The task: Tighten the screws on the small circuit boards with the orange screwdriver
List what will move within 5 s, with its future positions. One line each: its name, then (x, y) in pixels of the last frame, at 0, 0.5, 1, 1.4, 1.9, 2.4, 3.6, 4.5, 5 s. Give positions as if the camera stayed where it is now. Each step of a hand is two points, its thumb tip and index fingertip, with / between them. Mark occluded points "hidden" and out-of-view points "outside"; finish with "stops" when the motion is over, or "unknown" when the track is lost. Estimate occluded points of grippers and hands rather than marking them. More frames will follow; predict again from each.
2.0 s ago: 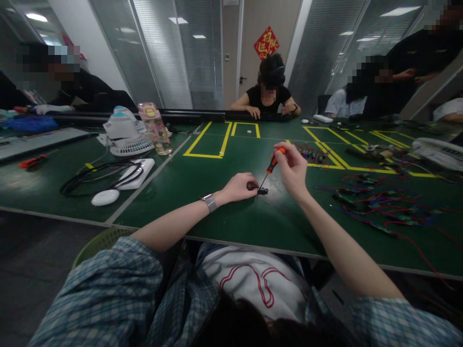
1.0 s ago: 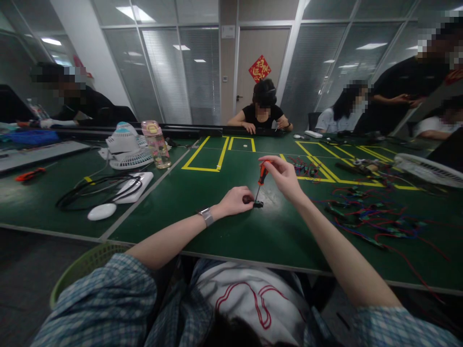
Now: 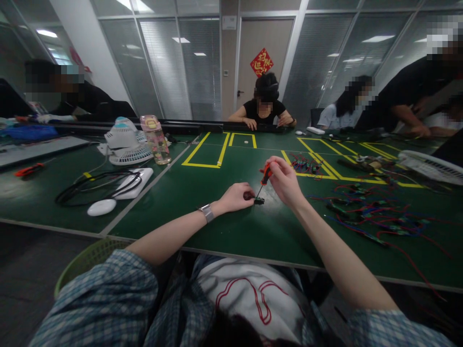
right hand: (272, 163)/(268, 162) (275, 160)/(270, 162) (275, 160)/(270, 161) (275, 161)/(271, 159) (276, 161)/(274, 161) (277, 161)/(273, 160) stops

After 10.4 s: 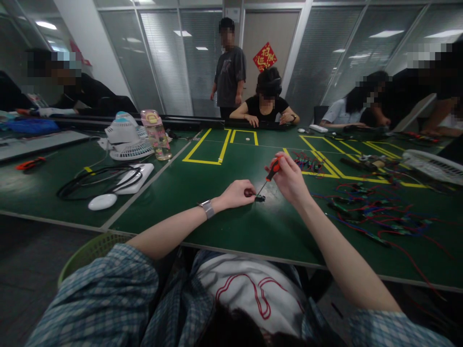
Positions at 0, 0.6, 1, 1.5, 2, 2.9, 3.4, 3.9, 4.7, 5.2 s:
right hand: (280, 159)/(277, 156) (279, 160)/(277, 158) (276, 160)/(272, 152) (274, 161)/(270, 155) (277, 164)/(269, 157) (277, 162)/(270, 152) (269, 165)/(269, 157) (275, 161)/(271, 156) stops

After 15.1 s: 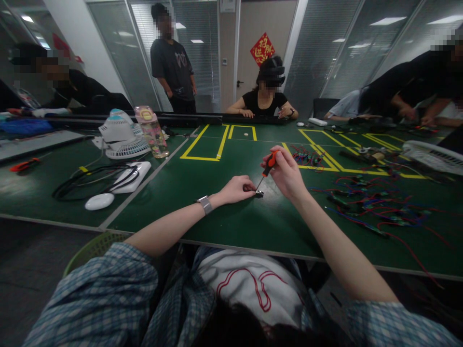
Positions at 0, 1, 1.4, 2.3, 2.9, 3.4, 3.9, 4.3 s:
orange and black screwdriver: (266, 171) (266, 171) (266, 171) (265, 171) (266, 172) (268, 167) (270, 167) (278, 165)
right hand: (277, 153)/(272, 151) (281, 151)/(274, 152) (276, 155)/(271, 150) (271, 157)/(268, 151) (274, 156)/(270, 153) (270, 159)/(273, 146) (274, 157)/(279, 145) (284, 151)/(289, 142)

